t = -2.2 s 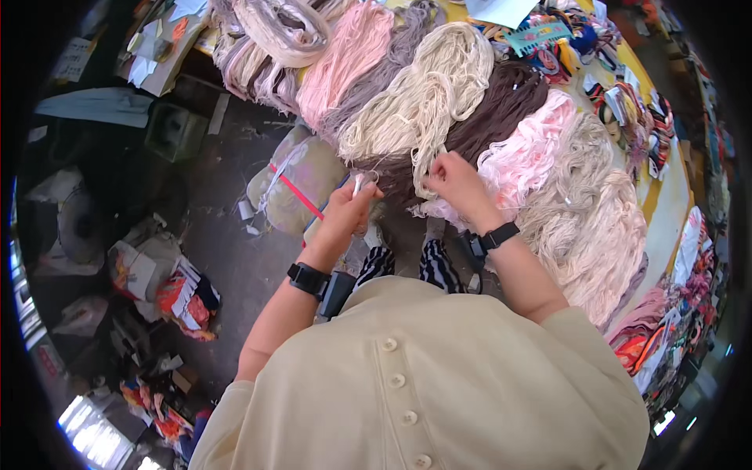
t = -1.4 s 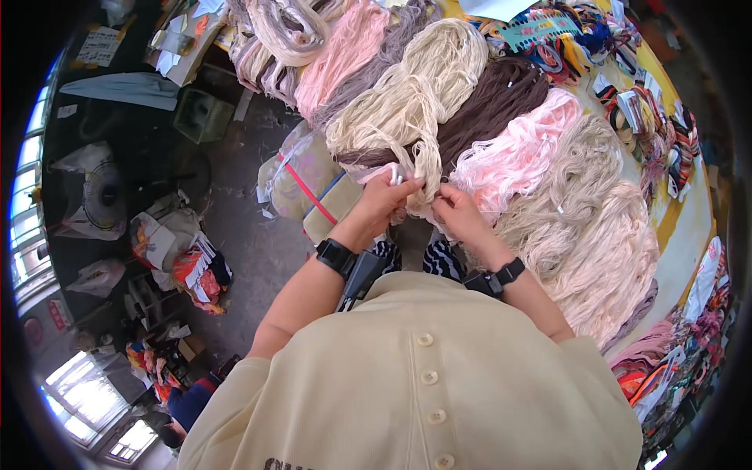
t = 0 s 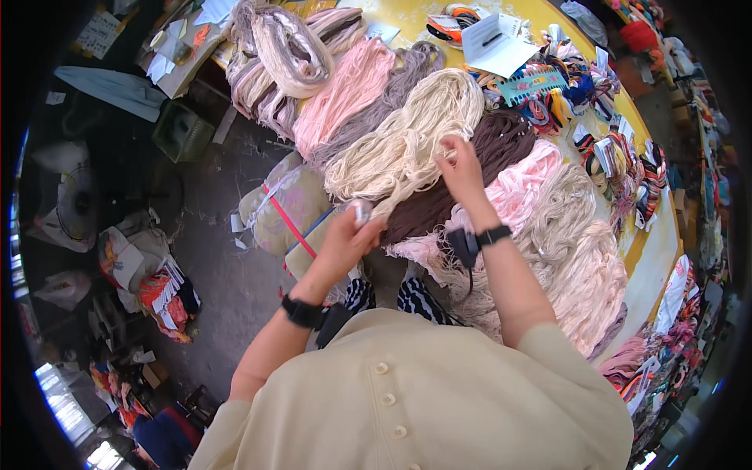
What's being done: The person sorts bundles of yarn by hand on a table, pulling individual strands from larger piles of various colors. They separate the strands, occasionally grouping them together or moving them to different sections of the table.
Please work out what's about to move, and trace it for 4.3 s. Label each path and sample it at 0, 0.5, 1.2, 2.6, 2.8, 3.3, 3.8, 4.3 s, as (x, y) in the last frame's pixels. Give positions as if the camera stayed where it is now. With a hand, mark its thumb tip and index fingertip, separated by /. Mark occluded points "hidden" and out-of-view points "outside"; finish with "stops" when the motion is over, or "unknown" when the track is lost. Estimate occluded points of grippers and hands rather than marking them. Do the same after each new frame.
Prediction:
mixed bunch of cream, pink and brown yarn strands: (362, 219) (234, 301) (320, 258) (228, 315) (326, 299) (427, 279) (364, 336) (282, 369)
left hand: (383, 224)/(380, 228) (150, 353)/(157, 336) (296, 272)/(310, 280) (166, 348)/(173, 350) (297, 283)/(306, 287) (439, 274)/(438, 284) (302, 347)/(321, 351) (238, 383)/(242, 372)
right hand: (437, 157)/(439, 147) (456, 112)/(465, 95) (490, 174)/(490, 170) (521, 184)/(520, 178) (544, 188)/(543, 184) (533, 236)/(528, 235) (484, 233)/(487, 224) (533, 237)/(541, 229)

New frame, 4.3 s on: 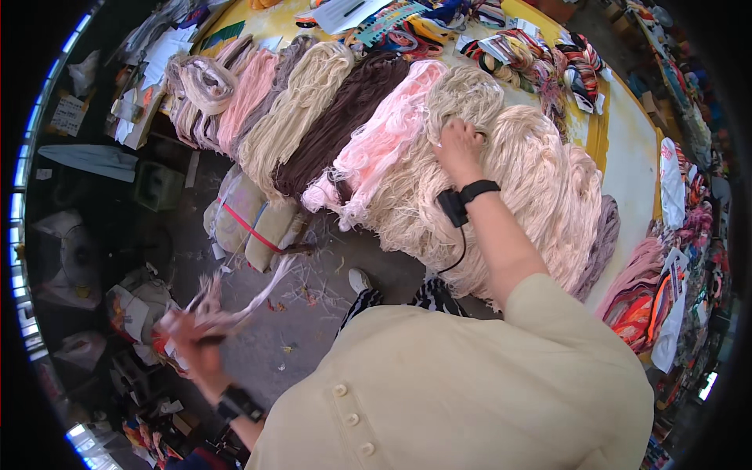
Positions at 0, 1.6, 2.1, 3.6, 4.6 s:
mixed bunch of cream, pink and brown yarn strands: (211, 315) (453, 259) (276, 375) (530, 299) (562, 281)
large mauve yarn bundle: (600, 244) (600, 244) (600, 244) (577, 261) (593, 262)
left hand: (173, 325)/(177, 315) (461, 276)/(461, 274) outside/(161, 437) (546, 295)/(546, 306) (567, 250)/(568, 255)
right hand: (433, 143)/(439, 134) (498, 265)/(500, 245) (489, 256)/(492, 238) (618, 204)/(617, 206) (626, 233)/(627, 223)

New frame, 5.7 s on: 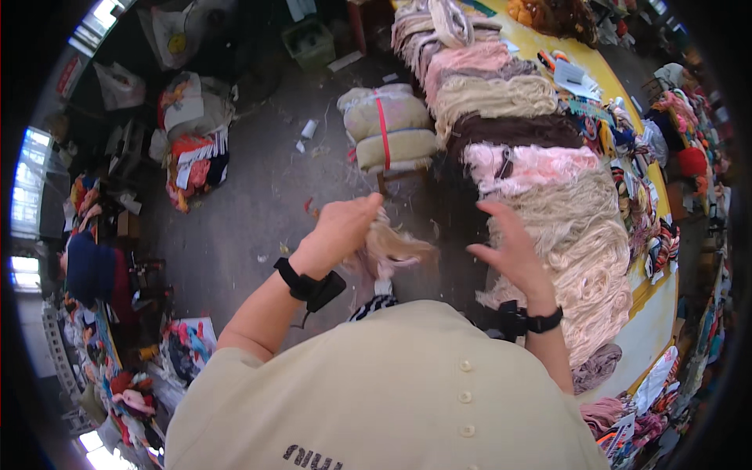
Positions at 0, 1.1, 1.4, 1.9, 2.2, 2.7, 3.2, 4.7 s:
mixed bunch of cream, pink and brown yarn strands: (385, 244) outside (445, 19) (460, 22) stops
mixed bunch of peach, pink and brown yarn strands: hidden hidden hidden (502, 50) (489, 57) (543, 212) (576, 140) (577, 150)
left hand: (370, 230)/(377, 216) outside (493, 30)/(492, 22) (500, 57)/(504, 56) (499, 78)/(505, 76) (496, 69)/(502, 60) (523, 68)/(523, 65) (484, 101)/(483, 98)
right hand: (483, 250)/(491, 209) (579, 182)/(578, 184) (581, 197)/(579, 201) (559, 135)/(560, 137) (512, 71)/(509, 73) (672, 270)/(668, 269) (599, 142)/(594, 141) (546, 128)/(541, 132)

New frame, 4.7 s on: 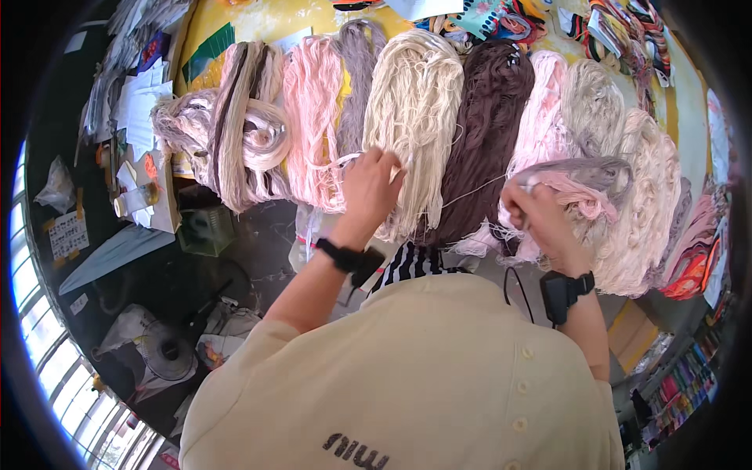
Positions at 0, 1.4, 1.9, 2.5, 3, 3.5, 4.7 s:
mixed bunch of peach, pink and brown yarn strands: (576, 186) (636, 295) (587, 238) (606, 361) (614, 290) (608, 293) (624, 275)
left hand: (399, 184)/(392, 182) (507, 65)/(499, 61) (532, 208)/(543, 181) (492, 137)/(497, 106) (538, 146)/(535, 132) (541, 157)/(544, 138) (594, 158)/(596, 150)
right hand: (515, 184)/(513, 196) (667, 306)/(659, 311) (548, 207)/(540, 214) (626, 406)/(626, 398) (616, 275)/(607, 277) (602, 303)/(594, 303) (623, 248)/(616, 252)

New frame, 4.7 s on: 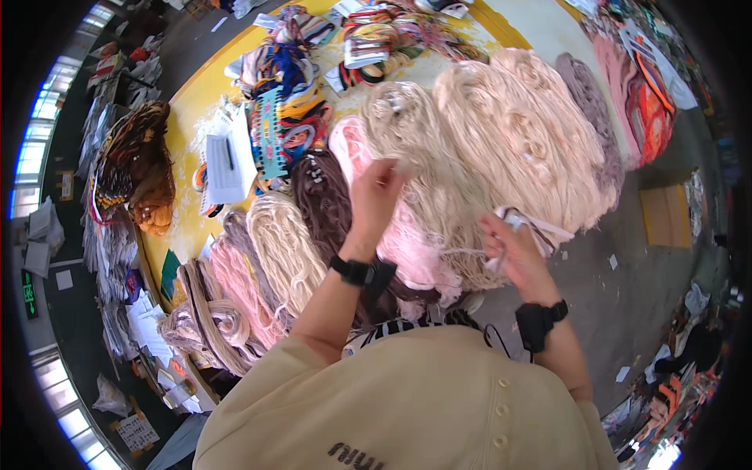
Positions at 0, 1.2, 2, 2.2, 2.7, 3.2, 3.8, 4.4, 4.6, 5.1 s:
mixed bunch of peach, pink and brown yarn strands: (523, 233) (677, 242) (609, 183) (624, 177) (591, 179) (609, 178) (610, 192) (682, 263) (658, 235) (649, 217)
left hand: (403, 177)/(398, 170) (502, 145)/(497, 138) (522, 74)/(517, 75) (510, 69)/(508, 63) (574, 111)/(573, 105) (558, 113)/(551, 106) (580, 130)/(574, 113) (590, 140)/(591, 132) (623, 168)/(625, 161) (594, 140)/(586, 138)
right hand: (494, 214)/(493, 224) (682, 227)/(676, 226) (639, 174)/(628, 172) (662, 171)/(658, 167) (604, 141)/(596, 145) (637, 166)/(635, 176) (638, 190)/(631, 190) (709, 279)/(706, 272) (664, 211)/(658, 209) (669, 217)/(664, 211)

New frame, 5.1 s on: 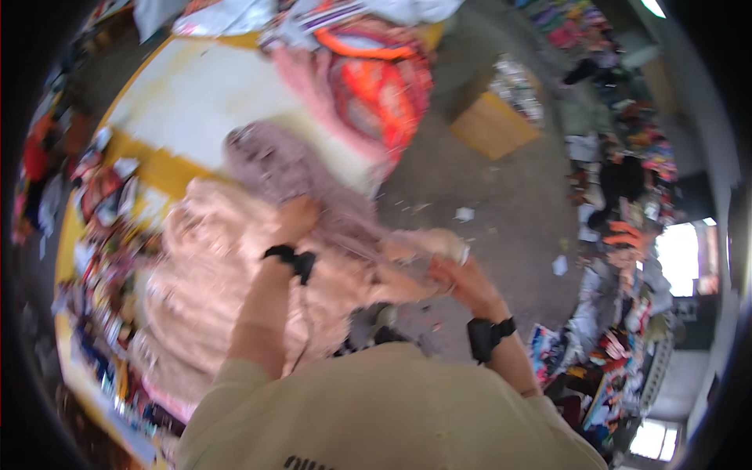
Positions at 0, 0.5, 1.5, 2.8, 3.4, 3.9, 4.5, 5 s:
mixed bunch of peach, pink and brown yarn strands: (425, 249) (579, 274) (374, 453) outside hidden hidden hidden hidden
large mauve yarn bundle: (296, 182) (296, 182) (296, 182) (296, 182) (296, 182) (296, 182) (289, 187) (297, 201)
thin bunch of mauve yarn strands: hidden hidden hidden hidden hidden (280, 187) (289, 326) (289, 388)
left hand: (316, 205)/(312, 206) (288, 201)/(279, 182) outside/(410, 468) outside (268, 397)/(247, 391) (255, 402)/(240, 399) (279, 381)/(288, 385) outside
right hand: (441, 258)/(432, 248) (640, 294)/(636, 294) outside (309, 368)/(309, 363) (298, 139)/(298, 136) (297, 182)/(292, 176) (295, 209)/(288, 200) (300, 230)/(279, 215)

